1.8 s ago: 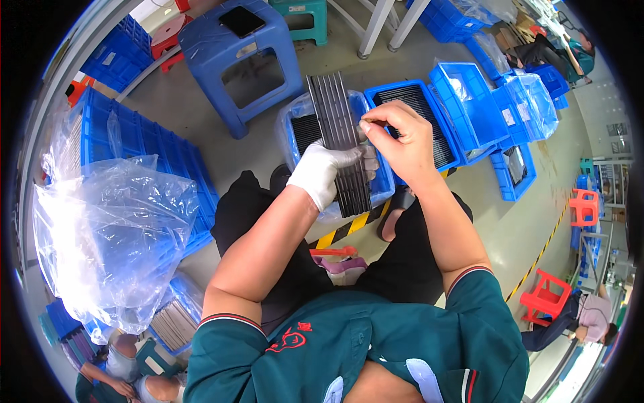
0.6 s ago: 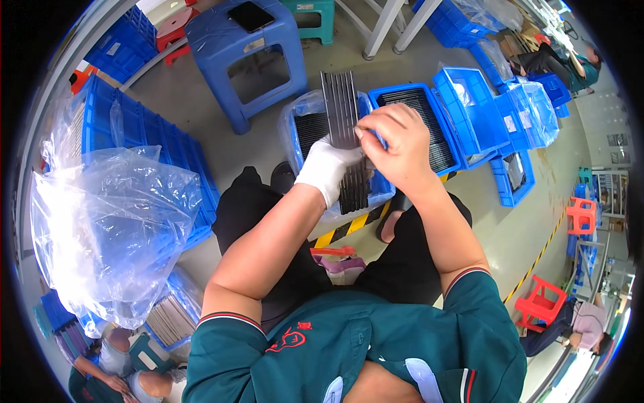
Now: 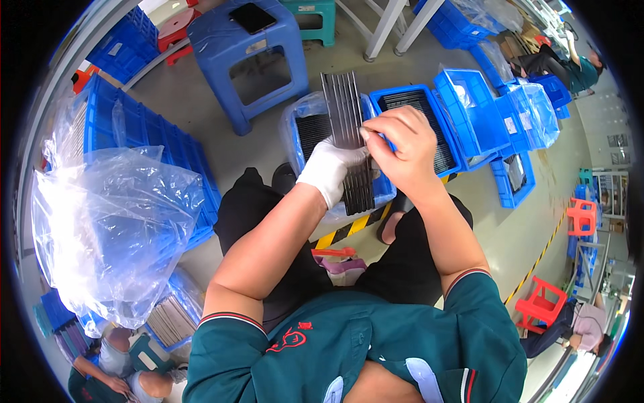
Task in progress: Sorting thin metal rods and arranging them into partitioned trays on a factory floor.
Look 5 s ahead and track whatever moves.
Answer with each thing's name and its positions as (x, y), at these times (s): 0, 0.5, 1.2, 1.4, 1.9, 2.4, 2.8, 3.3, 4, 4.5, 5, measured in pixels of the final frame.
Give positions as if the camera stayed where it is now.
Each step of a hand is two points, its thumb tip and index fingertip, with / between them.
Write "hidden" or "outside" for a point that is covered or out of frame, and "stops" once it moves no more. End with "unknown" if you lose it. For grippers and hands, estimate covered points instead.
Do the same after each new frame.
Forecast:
left hand: (369, 144)/(368, 134) (369, 148)/(369, 135) (370, 152)/(372, 137) (369, 150)/(371, 136) (370, 151)/(372, 136) (371, 156)/(375, 137) (371, 151)/(375, 139) (371, 156)/(374, 141) (374, 154)/(374, 148) (370, 152)/(369, 143) (370, 151)/(372, 136)
right hand: (371, 131)/(373, 128) (368, 132)/(370, 127) (365, 135)/(366, 132) (369, 132)/(372, 128) (368, 130)/(369, 123) (368, 132)/(369, 125) (371, 134)/(374, 127) (365, 136)/(366, 129) (361, 134)/(362, 128) (360, 136)/(359, 130) (367, 131)/(368, 125)

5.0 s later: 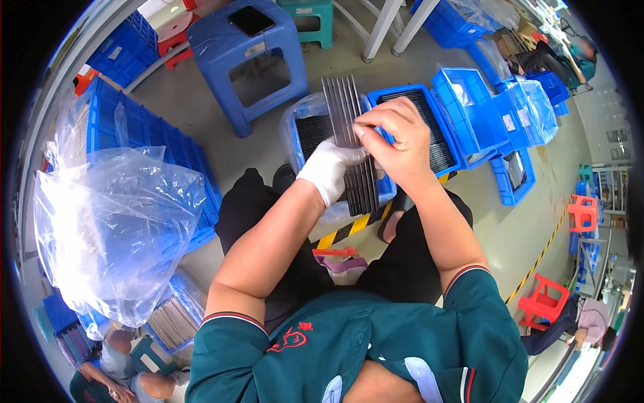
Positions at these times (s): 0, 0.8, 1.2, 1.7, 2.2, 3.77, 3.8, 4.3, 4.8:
bundle of thin dark metal rods: (351, 145) (330, 129) (331, 130) (328, 132) stops
small needle-like hand tool: (354, 126) (361, 134) (355, 135) (355, 136) (352, 137) (349, 137) (348, 137) (344, 141) (340, 143)
left hand: (368, 149)/(369, 134) (330, 110)/(346, 112) (337, 119)/(347, 114) (336, 119)/(344, 112) stops
right hand: (364, 128)/(365, 123) (370, 136)/(372, 131) (365, 138)/(366, 134) (363, 137)/(365, 133) (361, 141)/(363, 137) (357, 139)/(358, 134) (356, 139)/(358, 134) (354, 144)/(354, 140) (350, 143)/(351, 140)

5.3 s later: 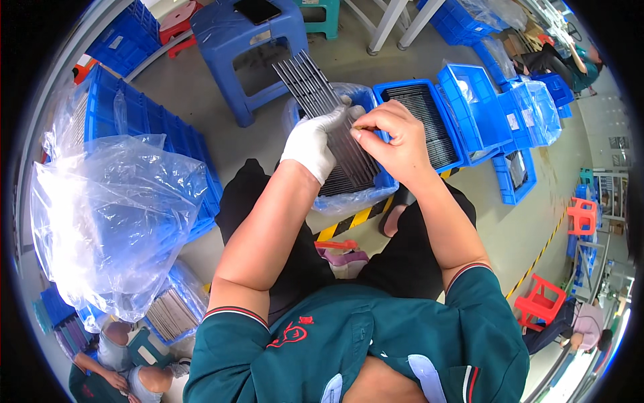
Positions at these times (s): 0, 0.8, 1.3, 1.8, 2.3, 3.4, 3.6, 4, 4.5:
bundle of thin dark metal rods: (327, 121) (327, 120) (329, 120) (330, 121) (331, 121) (333, 124) (339, 127) (348, 154) (396, 139)
small needle-like hand tool: (351, 130) (351, 130) (348, 129) (346, 133) hidden hidden hidden hidden (460, 217)
left hand: (340, 106)/(350, 101) (342, 105)/(347, 101) (341, 105)/(351, 101) (344, 107)/(353, 101) (342, 108)/(351, 102) (339, 112)/(342, 105) (343, 111)/(351, 107) (364, 151)/(366, 154) (407, 151)/(400, 144)
right hand: (358, 133)/(362, 128) (360, 135)/(361, 130) (355, 133)/(358, 126) (356, 136)/(358, 128) (347, 141)/(348, 134) (344, 141)/(346, 136) (356, 139)/(356, 135) (405, 187)/(411, 185) (461, 225)/(469, 216)

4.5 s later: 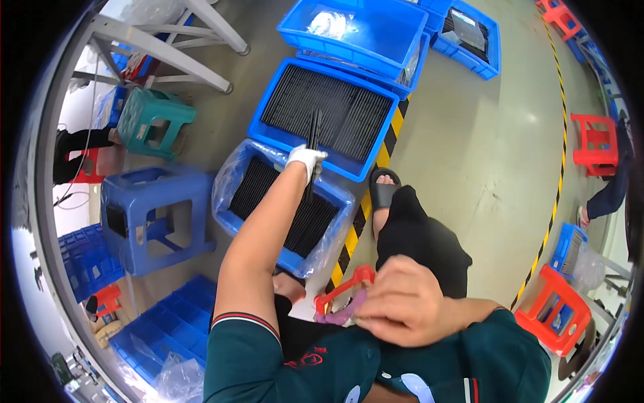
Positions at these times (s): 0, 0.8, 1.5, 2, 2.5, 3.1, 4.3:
bundle of thin dark metal rods: (312, 154) (328, 111) (323, 111) hidden hidden hidden hidden
small needle-like hand tool: (352, 319) (387, 265) (386, 275) (385, 282) (390, 281) (372, 312) (346, 310)
left hand: (331, 154)/(321, 151) (339, 110)/(326, 105) (335, 114)/(327, 103) (315, 118)/(302, 122) (299, 124)/(315, 118) (325, 203)/(311, 195) (298, 218)/(296, 218)
right hand: (367, 318)/(365, 310) (398, 274)/(401, 256) unknown

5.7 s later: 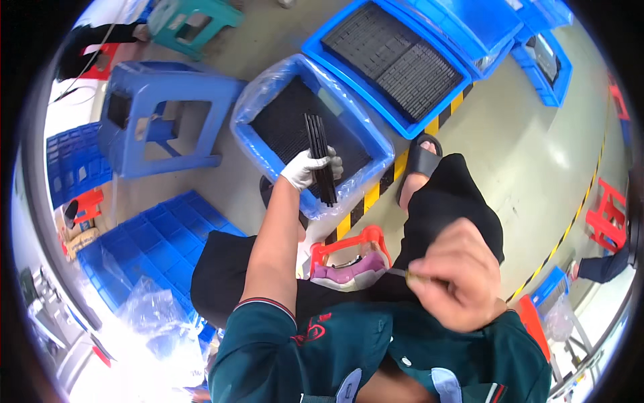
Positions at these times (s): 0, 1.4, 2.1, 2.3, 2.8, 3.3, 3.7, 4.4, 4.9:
bundle of thin dark metal rods: (321, 159) (191, 218) (284, 243) (285, 243) (281, 255) (279, 242) (278, 241) (257, 232) (248, 220)
small needle-like hand tool: (402, 273) hidden (205, 146) (212, 152) (205, 168) (214, 147) (208, 151) (218, 174) (227, 192)
left hand: (322, 160)/(328, 151) (179, 218)/(172, 175) (288, 259)/(316, 210) (290, 261)/(317, 212) (289, 273)/(314, 223) (289, 257)/(306, 209) (289, 259)/(306, 210) (269, 242)/(275, 199) (255, 217)/(257, 191)
right hand: (410, 279)/(415, 266) (246, 202)/(242, 174) (209, 144)/(208, 129) (216, 156)/(218, 145) (209, 169)/(208, 157) (219, 145)/(216, 133) (215, 152)/(214, 141) (220, 145)/(219, 130) (236, 194)/(231, 188)

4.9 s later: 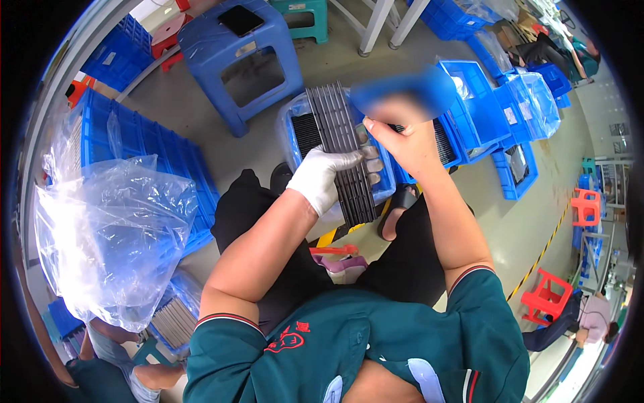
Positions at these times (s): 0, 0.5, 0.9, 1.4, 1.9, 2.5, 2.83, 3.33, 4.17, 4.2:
small needle-like hand tool: (363, 121) (355, 126) (350, 127) (342, 132) (343, 130) (339, 131) (341, 130) (344, 128) (338, 131) (338, 131)
left hand: (360, 150)/(364, 138) (359, 146)/(361, 136) (356, 143)/(357, 135) (353, 139)/(352, 135) (354, 142)/(354, 134) (352, 139)/(352, 134) (350, 140)/(348, 133) (356, 141)/(356, 130) (355, 147)/(356, 132) (356, 147)/(357, 132)
right hand: (370, 125)/(370, 120) (365, 127)/(368, 122) (359, 129)/(360, 124) (352, 132)/(353, 129) (355, 133)/(354, 129) (350, 133)/(350, 130) (344, 136)/(343, 132) (354, 130)/(356, 124) (350, 133)/(351, 129) (350, 134)/(350, 128)

